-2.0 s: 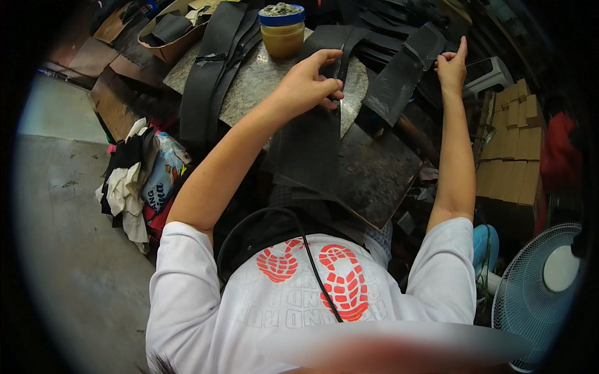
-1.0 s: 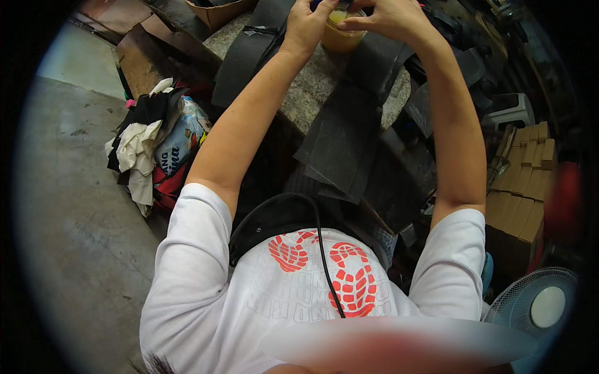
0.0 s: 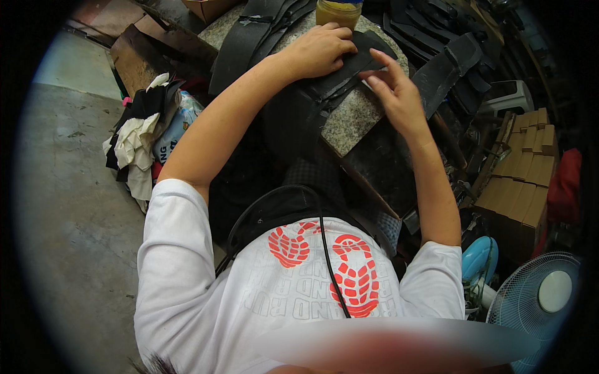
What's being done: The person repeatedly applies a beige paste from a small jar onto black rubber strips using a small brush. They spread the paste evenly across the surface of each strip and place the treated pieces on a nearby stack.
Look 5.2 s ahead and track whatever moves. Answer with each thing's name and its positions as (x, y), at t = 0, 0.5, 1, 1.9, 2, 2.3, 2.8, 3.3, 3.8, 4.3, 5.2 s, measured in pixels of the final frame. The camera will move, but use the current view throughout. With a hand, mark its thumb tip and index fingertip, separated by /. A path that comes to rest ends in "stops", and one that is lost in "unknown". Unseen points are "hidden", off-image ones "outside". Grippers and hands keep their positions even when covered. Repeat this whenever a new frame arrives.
black rubber strip: (314, 89) (310, 89) (314, 88) (343, 83) (344, 81) (347, 72) (350, 64) (350, 64) (349, 58) stops
left hand: (338, 60)/(354, 49) (340, 55)/(363, 41) (351, 51)/(366, 38) (349, 68)/(357, 53) (350, 66)/(358, 52) (352, 61)/(357, 47) outside outside (345, 62)/(351, 48) (349, 57)/(354, 42) (344, 57)/(347, 50)
right hand: (370, 77)/(370, 52) (370, 66)/(368, 46) (337, 110)/(329, 87) (351, 102)/(360, 81) (350, 100)/(362, 79) (368, 88)/(365, 85) (344, 12)/outside (372, 18)/(380, 2) (361, 95)/(355, 75) (389, 87)/(362, 73) (351, 142)/(332, 134)

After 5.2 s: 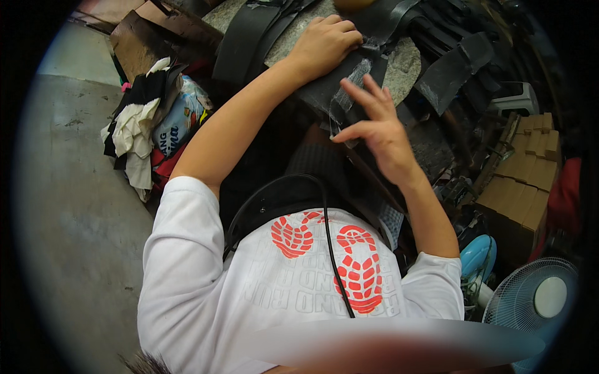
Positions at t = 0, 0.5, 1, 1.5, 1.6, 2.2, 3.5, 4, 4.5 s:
black rubber strip: (365, 45) (366, 38) (355, 39) (355, 39) (355, 39) (355, 39) (381, 53) (370, 59) (366, 70)
left hand: (355, 46)/(359, 39) (360, 37)/(365, 16) (353, 14)/outside outside outside (326, 37)/(344, 20) (367, 83)/(375, 72) (376, 46)/(377, 33) (372, 46)/(373, 34)
right hand: (363, 134)/(342, 124) (404, 22)/(428, 17) (409, 27)/(418, 6) outside outside (389, 51)/(391, 25) (416, 59)/(432, 39) (385, 49)/(416, 22) (389, 29)/(396, 14)

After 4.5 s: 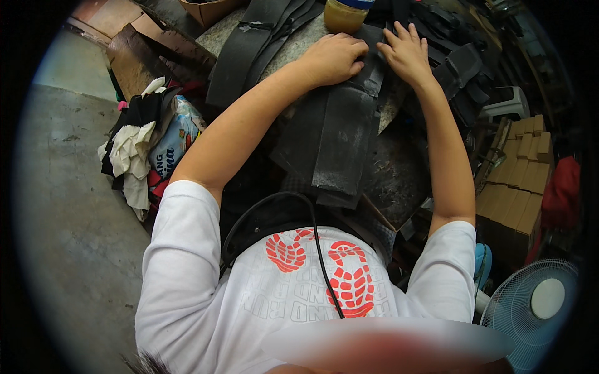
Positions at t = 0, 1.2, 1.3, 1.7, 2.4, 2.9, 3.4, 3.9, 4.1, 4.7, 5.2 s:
blue jar lid: (354, 2) (354, 2) (354, 2) (354, 2) (354, 2) outside outside stops
black rubber strip: (356, 90) (354, 89) (355, 87) (401, 54) (433, 66) stops
black rubber strip: hidden hidden hidden (346, 85) (346, 85) (346, 85) (346, 85) (325, 84) (322, 84) (300, 93) (294, 93)
black rubber strip: hidden hidden hidden (368, 110) (368, 110) (368, 110) (368, 110) (344, 108) (340, 110) (324, 110) (306, 111)
left hand: (361, 66)/(361, 54) (364, 61)/(376, 53) (366, 61)/(381, 49) (378, 77)/(380, 29) (368, 46)/(370, 17) outside (341, 16)/outside (335, 92)/(349, 74) (331, 86)/(343, 74) (333, 70)/(348, 66) (323, 68)/(354, 61)
right hand: (377, 47)/(384, 30) (393, 50)/(406, 33) (390, 49)/(411, 27) (441, 29)/(476, 22) (475, 27)/(495, 22) (345, 21)/(359, 1) (401, 34)/(401, 18) (340, 121)/(368, 71) (354, 115)/(382, 68) (395, 63)/(383, 43) (381, 54)/(367, 51)

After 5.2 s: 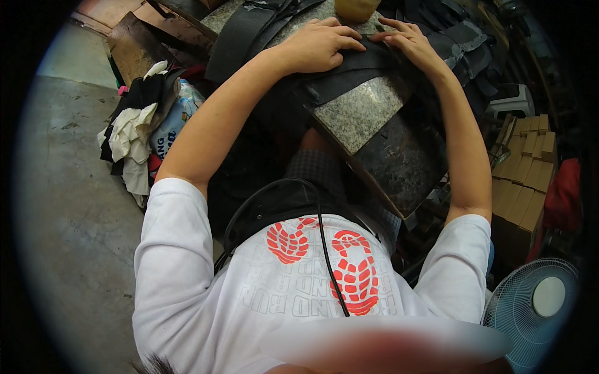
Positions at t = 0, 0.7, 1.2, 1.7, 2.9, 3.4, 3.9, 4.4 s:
black rubber strip: (301, 75) (326, 76) (328, 79) (325, 77) (351, 71) (355, 62) stops
black rubber strip: (314, 93) (354, 97) (384, 85) stops
left hand: (331, 52)/(363, 46) (363, 47)/(372, 34) (362, 46)/(372, 33) (362, 47)/(371, 34) (354, 54)/(364, 42) (361, 14)/(361, 2) outside (348, 7)/outside
right hand: (390, 41)/(376, 37) (389, 45)/(385, 35) (398, 43)/(388, 38) (359, 82)/(344, 76) (363, 78)/(376, 57) (418, 37)/(414, 21) outside (404, 27)/(401, 9)

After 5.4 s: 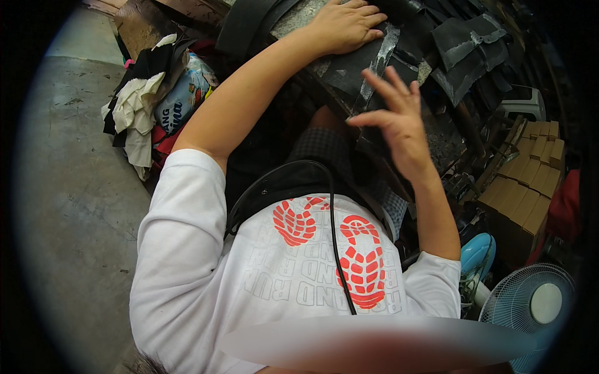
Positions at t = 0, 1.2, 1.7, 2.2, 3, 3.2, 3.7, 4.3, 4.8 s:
black rubber strip: (376, 34) (375, 31) (381, 26) (381, 26) (376, 35) (377, 37) (374, 32) (378, 25) outside
left hand: (379, 36)/(382, 15) (354, 51)/(370, 37) outside outside (360, 69)/(375, 52) (362, 70)/(377, 53) (345, 63)/(369, 50) (359, 32)/(357, 12) outside
right hand: (379, 122)/(356, 111) (352, 119)/(349, 105) (423, 2)/outside outside (369, 124)/(377, 98) (349, 124)/(362, 95) (397, 74)/(375, 60) (434, 68)/(408, 52) (434, 16)/(446, 18)

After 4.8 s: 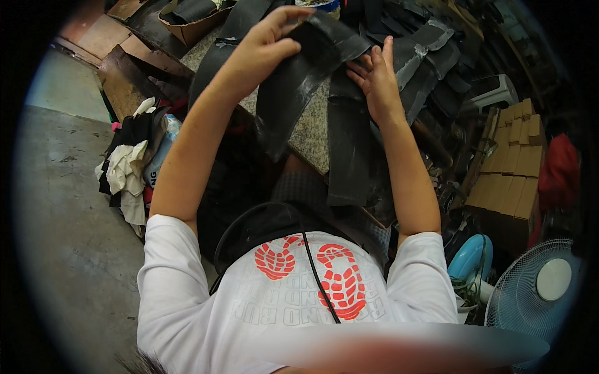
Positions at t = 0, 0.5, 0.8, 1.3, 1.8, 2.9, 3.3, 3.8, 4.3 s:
black rubber strip: (304, 58) (389, 21) (396, 41) (391, 36) stops
black rubber strip: (347, 99) (347, 99) (347, 99) (347, 99) (347, 99) (242, 114) (248, 117) (258, 119) (259, 118)
left hand: (299, 44)/(311, 17) outside (390, 31)/(387, 11) (332, 2)/outside outside (283, 91)/(304, 81) (278, 95)/(307, 85) (286, 86)/(312, 77) (302, 77)/(320, 72)
right hand: (373, 44)/(389, 39) (459, 75)/(480, 76) (459, 73)/(481, 74) (367, 35)/(370, 18) (313, 17)/(343, 8) (358, 64)/(343, 72) (330, 61)/(321, 67) (357, 79)/(338, 70) (326, 96)/(318, 83)

